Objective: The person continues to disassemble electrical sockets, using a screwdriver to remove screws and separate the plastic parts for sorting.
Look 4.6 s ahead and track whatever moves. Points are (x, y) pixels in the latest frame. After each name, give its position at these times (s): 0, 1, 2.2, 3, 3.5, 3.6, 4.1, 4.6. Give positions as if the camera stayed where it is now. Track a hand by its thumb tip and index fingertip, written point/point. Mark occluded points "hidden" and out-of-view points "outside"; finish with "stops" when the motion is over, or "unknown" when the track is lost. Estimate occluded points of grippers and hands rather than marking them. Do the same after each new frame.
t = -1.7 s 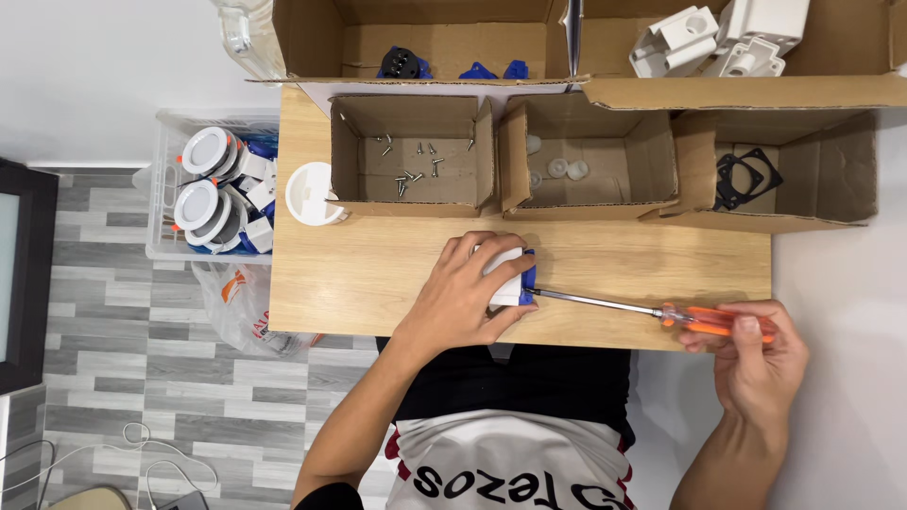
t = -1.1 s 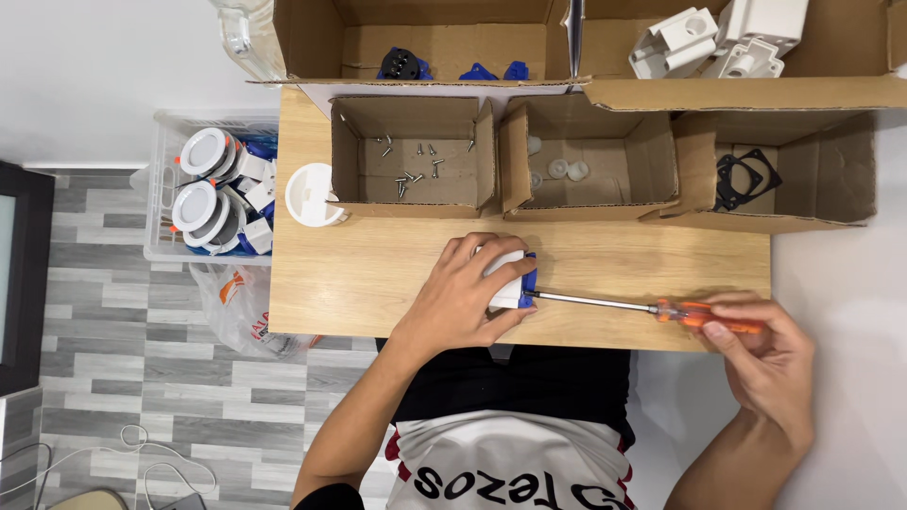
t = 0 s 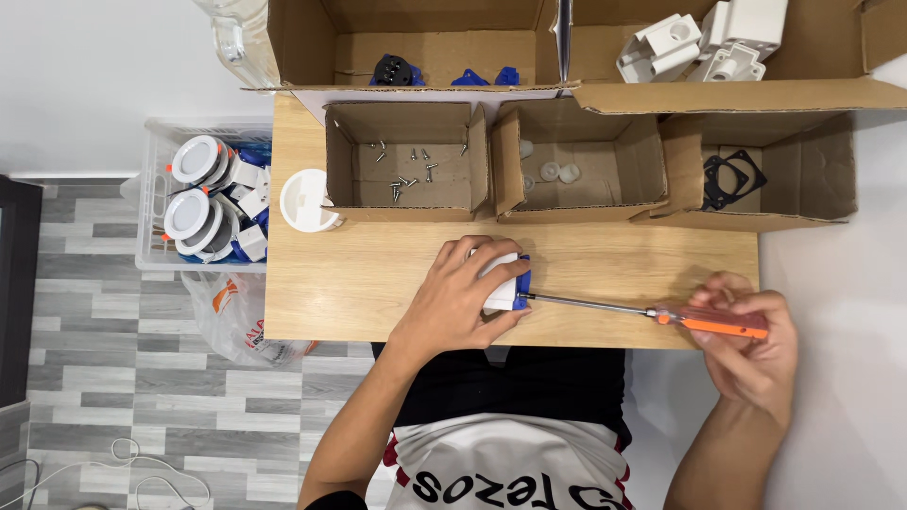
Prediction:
left hand: (529, 310)/(525, 267) (528, 309)/(525, 268) (529, 306)/(525, 265) (529, 307)/(526, 266) (530, 306)/(525, 265) (531, 306)/(524, 265) (530, 305)/(526, 266) (540, 312)/(547, 297)
right hand: (702, 339)/(734, 315) (737, 294)/(703, 274) (703, 346)/(730, 316) (709, 314)/(687, 316) (705, 326)/(695, 291) (708, 319)/(688, 313) (695, 349)/(713, 346) (699, 342)/(725, 341)

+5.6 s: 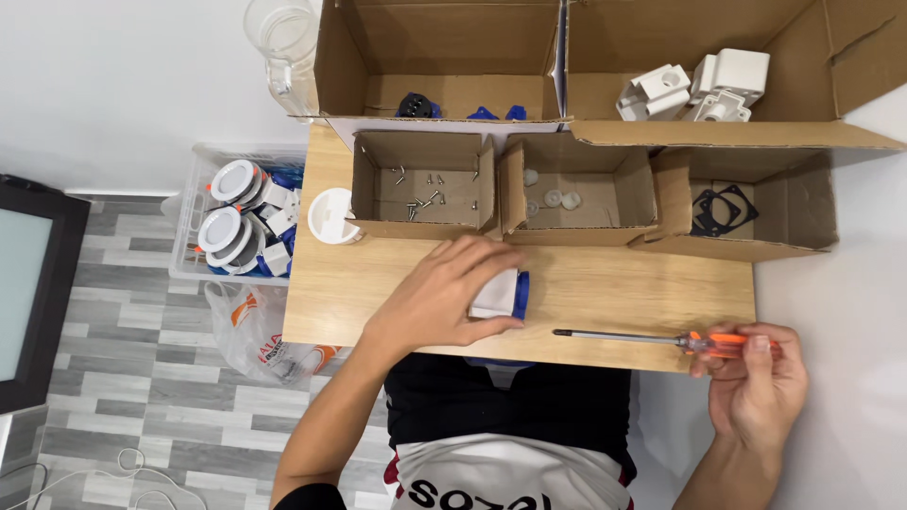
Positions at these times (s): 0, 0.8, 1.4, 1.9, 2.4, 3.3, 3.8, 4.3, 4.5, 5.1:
orange-handled screwdriver: (680, 341) (675, 327) (664, 327) (665, 325) (660, 333) (656, 324) (658, 326) (657, 323) (649, 333) (654, 324)
left hand: (522, 326)/(521, 259) (537, 311)/(534, 281) (533, 308)/(534, 287) (531, 307)/(535, 287) (528, 304)/(534, 286) (531, 306)/(536, 285) (522, 305)/(538, 287) stops
right hand: (758, 338)/(746, 335) (752, 335)/(749, 330) (740, 332)/(736, 329) (736, 327)/(733, 323) (714, 328)/(709, 341) (711, 332)/(704, 306) (706, 334)/(708, 324) (690, 350)/(721, 308) (701, 330)/(678, 333) (693, 348)/(710, 339)

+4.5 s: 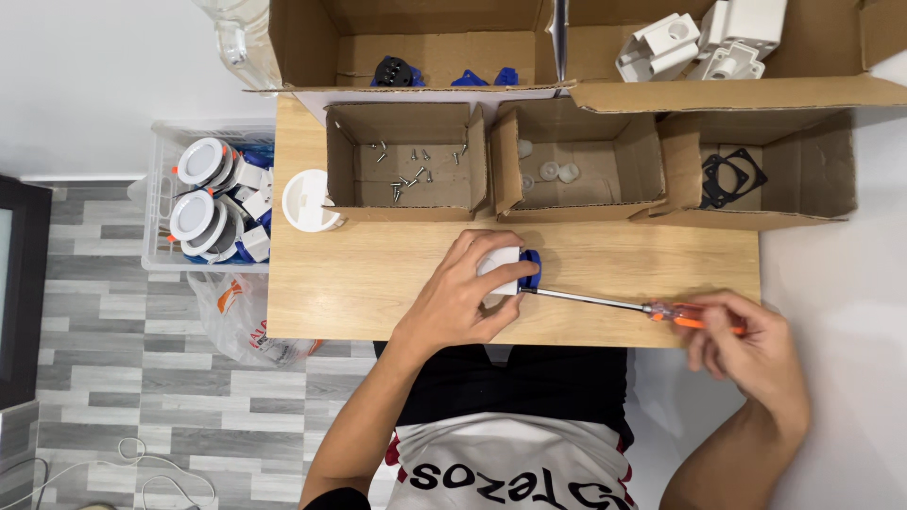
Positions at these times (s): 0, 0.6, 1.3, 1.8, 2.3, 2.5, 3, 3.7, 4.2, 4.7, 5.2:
orange-handled screwdriver: (652, 309) (657, 299) (661, 300) (658, 299) (660, 301) (660, 300) (658, 302) (656, 303) (659, 302) (659, 302) (670, 303)
left hand: (518, 290)/(535, 270) (520, 287)/(534, 270) (514, 284)/(535, 268) (513, 290)/(533, 271) (512, 292)/(530, 275) (512, 294)/(526, 280) (509, 293)/(522, 287) (510, 294)/(521, 289) stops
right hand: (707, 305)/(681, 307) (698, 323)/(716, 313) (708, 318)/(730, 304) (682, 332)/(716, 280) (713, 313)/(726, 299) (705, 324)/(735, 306) (719, 298)/(718, 295) (721, 302)/(701, 284) (705, 322)/(726, 306) (712, 310)/(719, 293) (725, 325)/(760, 315)

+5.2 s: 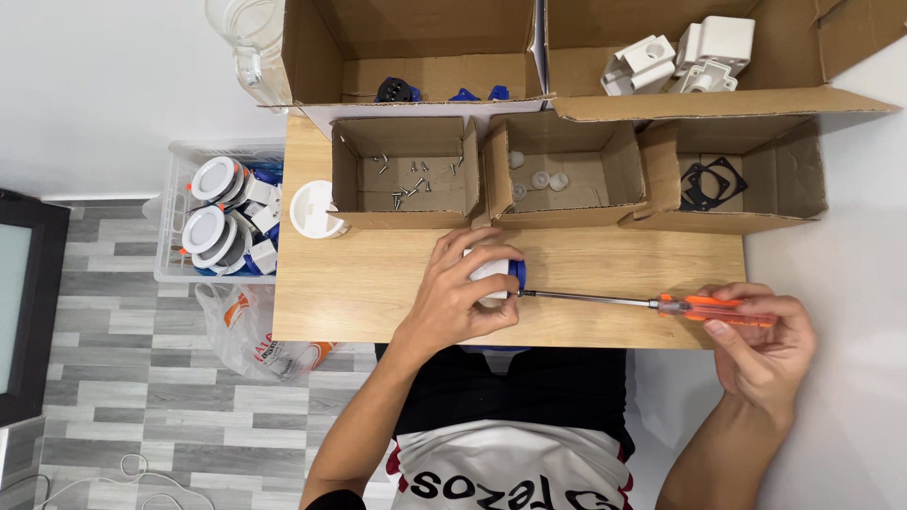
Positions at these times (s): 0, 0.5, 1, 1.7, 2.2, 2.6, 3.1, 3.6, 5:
orange-handled screwdriver: (659, 305) (688, 289) (673, 287) (668, 292) (662, 299) (661, 305) (653, 308) (647, 306) (644, 315)
left hand: (510, 289)/(512, 292) (506, 284)/(498, 285) (452, 196)/(430, 199) (520, 303)/(516, 254) (521, 299)/(526, 273) (513, 297)/(527, 282) (512, 297)/(529, 284) (512, 295)/(527, 283) (504, 300)/(526, 286)
right hand: (712, 325)/(744, 314) (771, 299)/(779, 284) (753, 299)/(758, 284) (749, 300)/(752, 293) (733, 308)/(743, 297) (731, 313)/(742, 304) (723, 307)/(725, 308) (702, 315)/(710, 306) (704, 306)/(685, 305)

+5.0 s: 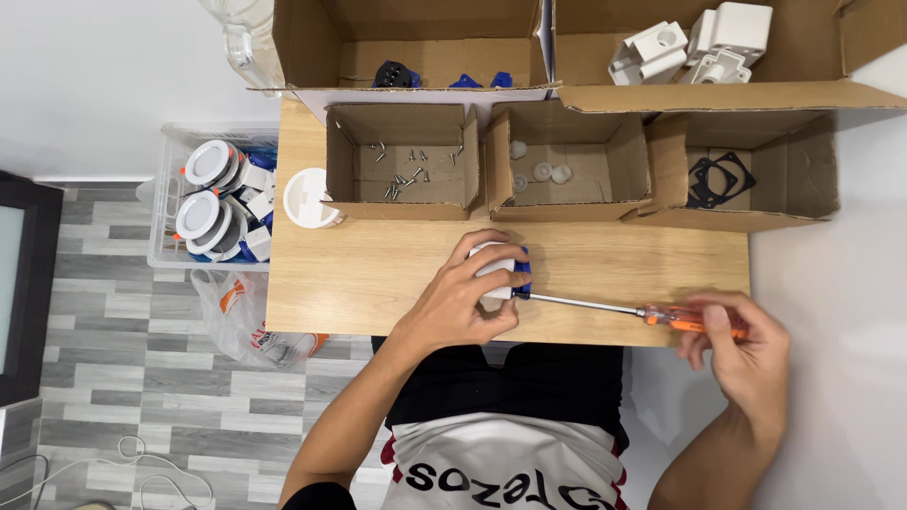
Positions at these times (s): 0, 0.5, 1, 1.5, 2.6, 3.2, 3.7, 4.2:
right hand: (709, 306)/(689, 304) (693, 329)/(717, 319) (697, 307)/(695, 306) (694, 327)/(735, 334) (694, 304)/(715, 279) (708, 315)/(733, 292) (710, 290)/(695, 300) (707, 329)/(739, 323)

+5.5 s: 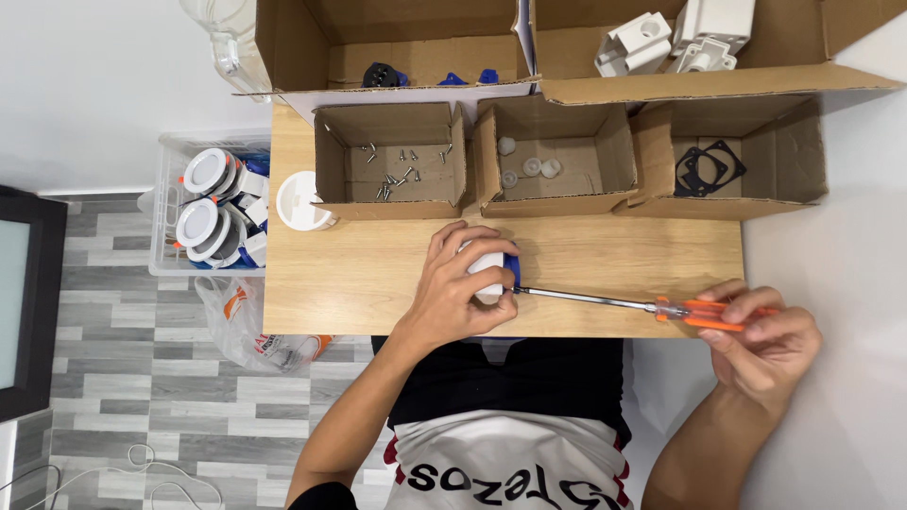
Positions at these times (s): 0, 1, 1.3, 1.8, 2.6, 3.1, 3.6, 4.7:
orange-handled screwdriver: (655, 307) (630, 270) (620, 271) (606, 264) stops
white socket housing: (485, 269) (477, 267) (477, 267) (478, 268) (445, 254) stops
blue and black socket insert: (512, 269) (508, 268) (508, 268) (508, 268) (522, 295) (533, 318) (586, 319) (593, 307)
black square gasket: hidden hidden hidden hidden (523, 296) (527, 322) hidden (743, 164)
left hand: (505, 284)/(506, 288) (408, 169)/(400, 177) (436, 230)/(426, 228) (501, 300)/(494, 261) (495, 292)/(498, 271) (534, 298)/(544, 296) (571, 294)/(590, 304) (593, 349)/(563, 282)
right hand: (710, 334)/(752, 336) (660, 296)/(687, 284) (649, 294)/(666, 284) (551, 314)/(556, 253) (521, 320)/(531, 267) (522, 339)/(548, 290) (558, 344)/(622, 303) (575, 346)/(629, 305)

